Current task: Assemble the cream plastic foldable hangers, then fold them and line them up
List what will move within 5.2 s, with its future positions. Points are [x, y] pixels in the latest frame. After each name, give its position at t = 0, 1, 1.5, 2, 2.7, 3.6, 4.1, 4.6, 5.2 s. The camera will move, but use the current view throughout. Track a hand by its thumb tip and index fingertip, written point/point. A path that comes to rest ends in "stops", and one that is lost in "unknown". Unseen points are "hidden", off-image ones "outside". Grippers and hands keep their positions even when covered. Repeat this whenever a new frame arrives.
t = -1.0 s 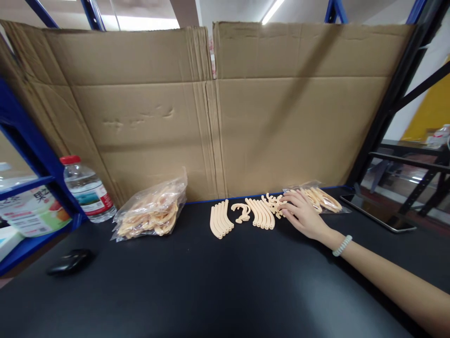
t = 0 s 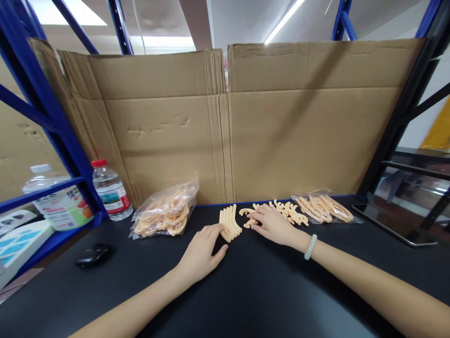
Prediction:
cream plastic hanger arm: [221, 225] [219, 231] [234, 250] [232, 246] [231, 242] [236, 254] [232, 249] [232, 243] [227, 236]
cream plastic hanger hook: [247, 212] [261, 199] [256, 229] [266, 240] [262, 238] [260, 235] [260, 233] [253, 234] [246, 230]
left hand: [223, 246]/[227, 231] [223, 243]/[226, 251] [243, 252]/[235, 249] [248, 252]/[218, 209] [244, 249]/[242, 250] [252, 262]/[250, 263] [250, 260]/[245, 262] [255, 261]/[249, 257] [252, 253]/[248, 252]
right hand: [252, 224]/[248, 218] [265, 208]/[261, 211] [258, 241]/[255, 242] [258, 250]/[259, 248] [256, 250]/[256, 252] [252, 254]/[257, 257] [252, 254]/[256, 257] [250, 254]/[254, 256] [264, 229]/[261, 230]

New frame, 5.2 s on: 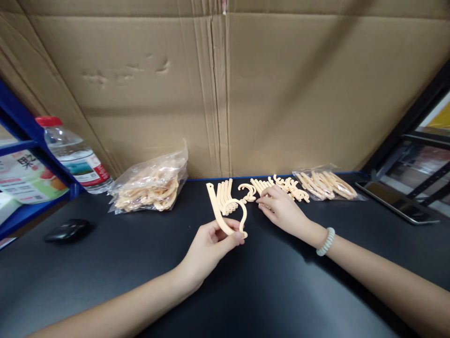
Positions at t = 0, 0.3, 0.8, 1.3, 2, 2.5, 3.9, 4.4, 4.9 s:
cream plastic hanger arm: [219, 214] [219, 215] [214, 213] [216, 219] [219, 227] [215, 227] [228, 296] [224, 258] [229, 263]
cream plastic hanger hook: [241, 208] [241, 208] [239, 209] [239, 222] [237, 226] [235, 230] [249, 212] [248, 204] [247, 206]
cream plastic hanger arm: [259, 190] [263, 193] [263, 192] [262, 211] [261, 218] [257, 224] [276, 243] [269, 231] [270, 232]
left hand: [247, 233]/[243, 231] [247, 233]/[242, 229] [244, 236]/[240, 232] [246, 239]/[242, 237] [248, 246]/[244, 243] [249, 245]/[243, 246] [209, 247]/[210, 245] [207, 228]/[208, 231] [206, 232]/[207, 234]
right hand: [261, 205]/[257, 207] [271, 189]/[264, 191] [267, 209]/[271, 190] [250, 238]/[249, 227] [250, 239]/[246, 232] [247, 244]/[245, 241] [289, 238]/[290, 236] [281, 228]/[284, 228] [282, 224]/[284, 225]

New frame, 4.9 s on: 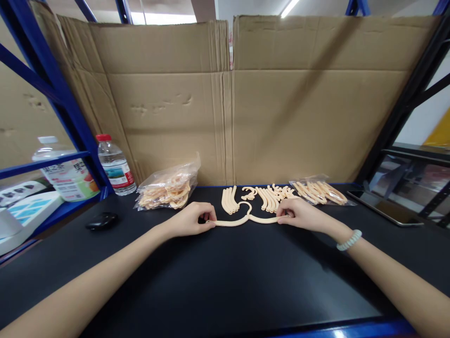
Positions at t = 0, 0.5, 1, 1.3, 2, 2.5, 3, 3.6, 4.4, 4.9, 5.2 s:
cream plastic hanger arm: [224, 202] [224, 202] [224, 202] [223, 201] [218, 197] [233, 218] [233, 225] [234, 234] [228, 227] [229, 228] [225, 225]
cream plastic hanger hook: [250, 191] [250, 191] [250, 191] [251, 191] [262, 176] [258, 190] [263, 209] [261, 208] [262, 208] [257, 213] [252, 213]
left hand: [214, 224]/[214, 225] [217, 215]/[215, 219] [222, 198]/[218, 198] [227, 196]/[224, 192] [224, 193]/[220, 188] [237, 213]/[237, 207] [235, 227]/[238, 225] [235, 235]/[241, 231] [235, 228]/[234, 226] [242, 226]/[232, 220] [252, 238]/[246, 237]
right hand: [278, 220]/[280, 222] [278, 215]/[276, 215] [266, 195]/[263, 196] [251, 200]/[248, 192] [260, 190]/[257, 189] [258, 208]/[259, 196] [257, 223]/[254, 224] [254, 226]/[257, 229] [253, 225]/[254, 229] [252, 227]/[252, 231] [256, 218]/[252, 226]

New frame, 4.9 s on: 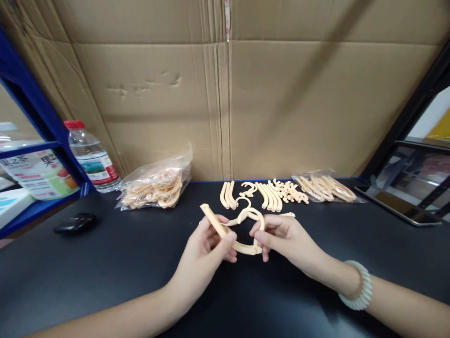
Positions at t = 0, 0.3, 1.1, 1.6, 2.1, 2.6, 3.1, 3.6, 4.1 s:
cream plastic hanger arm: [224, 234] [219, 231] [216, 224] [213, 225] [209, 234] [211, 238] [212, 240] [211, 232] [211, 219]
cream plastic hanger hook: [258, 218] [252, 218] [248, 213] [243, 215] [243, 229] [234, 240] [234, 241] [241, 226] [237, 205]
cream plastic hanger arm: [264, 195] [264, 195] [268, 198] [257, 198] [268, 205] [258, 217] [259, 226] [254, 220] [273, 221]
left hand: [240, 233]/[228, 224] [253, 250]/[245, 245] [249, 241]/[245, 238] [246, 244]/[242, 239] [248, 250]/[241, 247] [250, 256]/[244, 250] [252, 261]/[244, 255] [249, 250]/[240, 247] [221, 221]/[216, 219]
right hand: [252, 235]/[252, 239] [257, 224]/[252, 232] [267, 199]/[263, 203] [268, 204]/[263, 205] [255, 235]/[254, 223] [250, 245]/[246, 237] [250, 252]/[246, 249] [244, 255]/[246, 249] [282, 223]/[285, 215]

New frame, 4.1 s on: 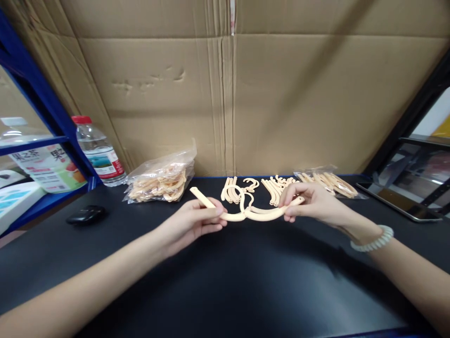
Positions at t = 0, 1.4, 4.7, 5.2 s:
cream plastic hanger arm: [217, 210] [235, 216] stops
cream plastic hanger arm: [276, 214] [276, 214] [291, 213] [291, 213]
left hand: [226, 212]/[221, 211] [214, 213]/[219, 215] [213, 203]/[213, 201] [214, 204]/[214, 201]

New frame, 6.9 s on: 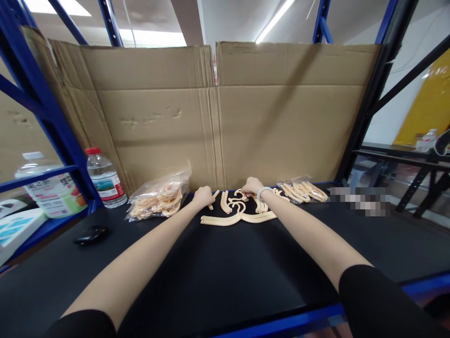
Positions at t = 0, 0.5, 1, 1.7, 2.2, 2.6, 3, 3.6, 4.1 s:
cream plastic hanger arm: [212, 199] [218, 211] [216, 219] [218, 224] [219, 226] [219, 225] [217, 222] [214, 218] [218, 217]
cream plastic hanger hook: [243, 192] [245, 191] [247, 202] [243, 204] [243, 205] [243, 206] [240, 205] [228, 208] [233, 209]
left hand: [218, 196]/[215, 193] [220, 210]/[217, 212] [225, 224]/[219, 220] [226, 229]/[229, 226] [227, 230]/[231, 227] [228, 231]/[226, 225] [227, 224]/[223, 219] [235, 229]/[226, 227] [237, 230]/[231, 229]
right hand: [240, 190]/[243, 190] [241, 198]/[247, 199] [240, 220]/[241, 218] [238, 221]/[239, 225] [237, 221]/[240, 225] [236, 223]/[240, 226] [235, 223]/[239, 227] [253, 205]/[250, 202] [257, 208]/[256, 213]

